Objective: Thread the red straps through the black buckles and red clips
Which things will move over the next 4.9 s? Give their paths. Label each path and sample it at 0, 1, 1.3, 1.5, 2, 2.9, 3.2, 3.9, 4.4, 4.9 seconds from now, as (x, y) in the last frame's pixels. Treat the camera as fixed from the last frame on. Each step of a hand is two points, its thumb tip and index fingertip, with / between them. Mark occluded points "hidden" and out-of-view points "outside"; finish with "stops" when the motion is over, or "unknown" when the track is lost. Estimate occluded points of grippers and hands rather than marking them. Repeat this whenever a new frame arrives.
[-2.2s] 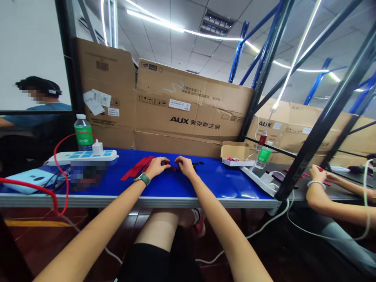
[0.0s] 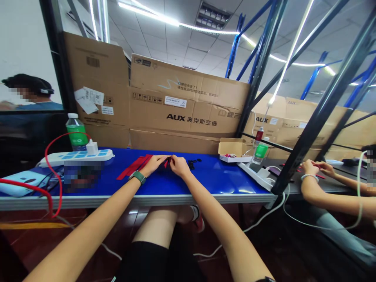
right hand: (171, 161)/(170, 161) (169, 162)/(169, 162) (170, 161)/(170, 162) (170, 160)/(170, 162) (170, 159)/(172, 162) (168, 161)/(167, 158) (169, 160)/(170, 159) (172, 154)/(173, 153) (169, 158)/(168, 157) (169, 159)/(168, 158)

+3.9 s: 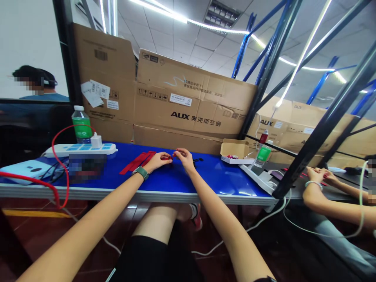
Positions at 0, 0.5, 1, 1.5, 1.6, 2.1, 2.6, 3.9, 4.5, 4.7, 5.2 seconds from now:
red strap: (147, 159) (147, 159) (147, 159) (147, 159) (147, 159) (147, 159) (147, 159) hidden (156, 156) (158, 156) (171, 166)
left hand: (173, 162)/(171, 158) (170, 156)/(169, 153) (171, 157)/(171, 154) (172, 160)/(170, 155) (171, 157)/(170, 156) (170, 159)/(171, 159) (169, 157)/(170, 158) (163, 160)/(164, 159) (154, 161)/(157, 157) (156, 161)/(160, 159) (170, 166)/(172, 165)
right hand: (176, 152)/(176, 151) (172, 156)/(171, 154) (172, 156)/(172, 155) (172, 157)/(174, 158) (172, 157)/(174, 157) (173, 156)/(174, 156) (173, 159)/(173, 157) (173, 161)/(174, 159) (176, 162)/(175, 161) (177, 159)/(179, 160) (192, 162)/(191, 160)

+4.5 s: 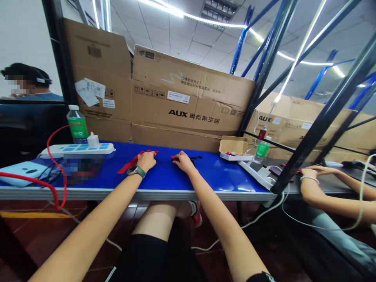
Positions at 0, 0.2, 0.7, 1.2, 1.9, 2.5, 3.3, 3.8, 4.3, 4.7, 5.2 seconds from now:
red strap: (154, 154) (157, 154) (169, 165) (173, 168) (175, 169) (176, 169) (165, 163) (181, 163) (181, 163) (182, 165) (175, 168)
black plastic buckle: hidden hidden hidden hidden (194, 160) (189, 152) (155, 151) (158, 153) (163, 155) (164, 155) (168, 156)
left hand: (152, 160)/(155, 156) (154, 160)/(158, 157) (168, 164)/(170, 163) (167, 163)/(170, 161) (170, 169)/(169, 167) (171, 164)/(171, 162) (156, 151)/(159, 150) (159, 155)/(161, 153) (166, 158)/(165, 155) (167, 157)/(166, 157) (169, 159)/(168, 158)
right hand: (174, 161)/(174, 159) (176, 157)/(177, 158) (190, 160)/(190, 158) (191, 158)/(190, 158) (196, 159)/(196, 158) (190, 154)/(191, 153) (169, 165)/(165, 163) (170, 159)/(168, 157) (171, 159)/(171, 160) (170, 158)/(170, 159) (170, 155)/(170, 153)

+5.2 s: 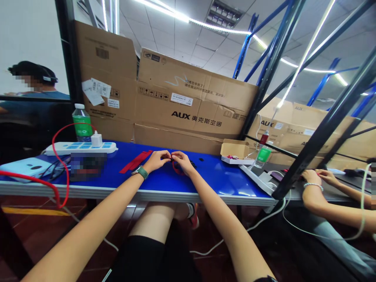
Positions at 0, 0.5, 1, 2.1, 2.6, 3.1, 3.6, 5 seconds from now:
red strap: (177, 170) (175, 169) (177, 169) (167, 171) (170, 171) (167, 173) (174, 170) (172, 166)
left hand: (171, 160)/(171, 159) (169, 158)/(170, 158) (168, 156)/(170, 156) (169, 156)/(170, 157) (171, 157)/(172, 157) (169, 156)/(170, 157) (167, 155)/(168, 153) (162, 164)/(165, 159)
right hand: (173, 156)/(172, 154) (173, 157)/(171, 156) (175, 155)/(173, 153) (171, 159)/(171, 158) (172, 157)/(173, 157) (172, 156)/(172, 154) (175, 156)/(175, 153) (192, 155)/(190, 157)

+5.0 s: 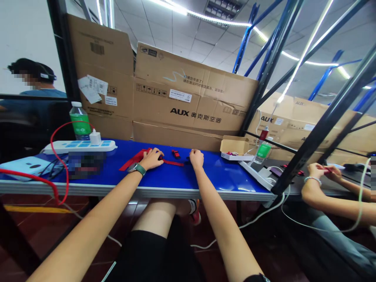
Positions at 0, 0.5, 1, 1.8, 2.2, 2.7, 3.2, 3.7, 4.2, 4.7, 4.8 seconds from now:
red strap: (171, 163) (171, 164) (171, 164) (170, 161) (168, 158) (168, 158) (167, 158) (169, 159) (173, 159) (175, 160) (174, 156)
black plastic buckle: hidden hidden (190, 159) (188, 156) (180, 148) (176, 153) (172, 155) (172, 157) (176, 154) (179, 152) (174, 152)
left hand: (162, 161)/(164, 157) (171, 162)/(171, 162) (173, 165)/(173, 164) (173, 164)/(174, 163) (170, 158)/(170, 156) (170, 156)/(169, 156) (169, 156)/(168, 156) (171, 158)/(170, 156) (172, 166)/(172, 156) (170, 161)/(170, 158) (171, 157)/(170, 155)
right hand: (191, 152)/(189, 154) (188, 157)/(187, 156) (193, 159)/(190, 157) (187, 157)/(187, 154) (181, 151)/(182, 147) (176, 153)/(178, 152) (172, 156)/(173, 158) (171, 160)/(172, 156) (178, 156)/(179, 152) (178, 154)/(177, 151) (176, 153)/(173, 152)

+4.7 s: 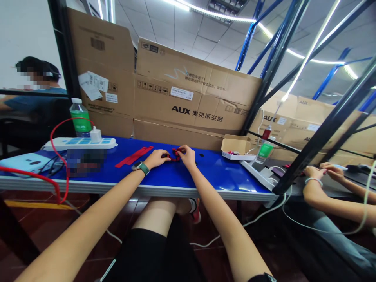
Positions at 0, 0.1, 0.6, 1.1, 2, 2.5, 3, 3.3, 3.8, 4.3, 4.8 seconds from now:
red strap: (176, 159) (175, 154) (171, 154) (172, 154) (170, 154) (170, 154) (170, 157) (170, 159) (176, 156) (173, 152) (171, 156)
black plastic buckle: (180, 150) (175, 151) (171, 150) (171, 150) hidden hidden hidden hidden hidden hidden hidden
left hand: (171, 159)/(171, 156) (171, 156)/(171, 154) (170, 149)/(169, 152) (171, 153)/(171, 151) (170, 157)/(173, 158) (171, 156)/(173, 155) (170, 153)/(171, 152) (169, 155)/(172, 156) (173, 158)/(174, 155) (173, 157)/(172, 153) (169, 153)/(169, 150)
right hand: (179, 152)/(178, 149) (177, 151)/(174, 151) (174, 152)/(171, 151) (174, 152)/(172, 154) (175, 157)/(173, 157) (175, 155)/(172, 152) (173, 152)/(172, 151) (174, 153)/(176, 154) (176, 151)/(179, 148) (175, 151)/(177, 150) (173, 153)/(174, 152)

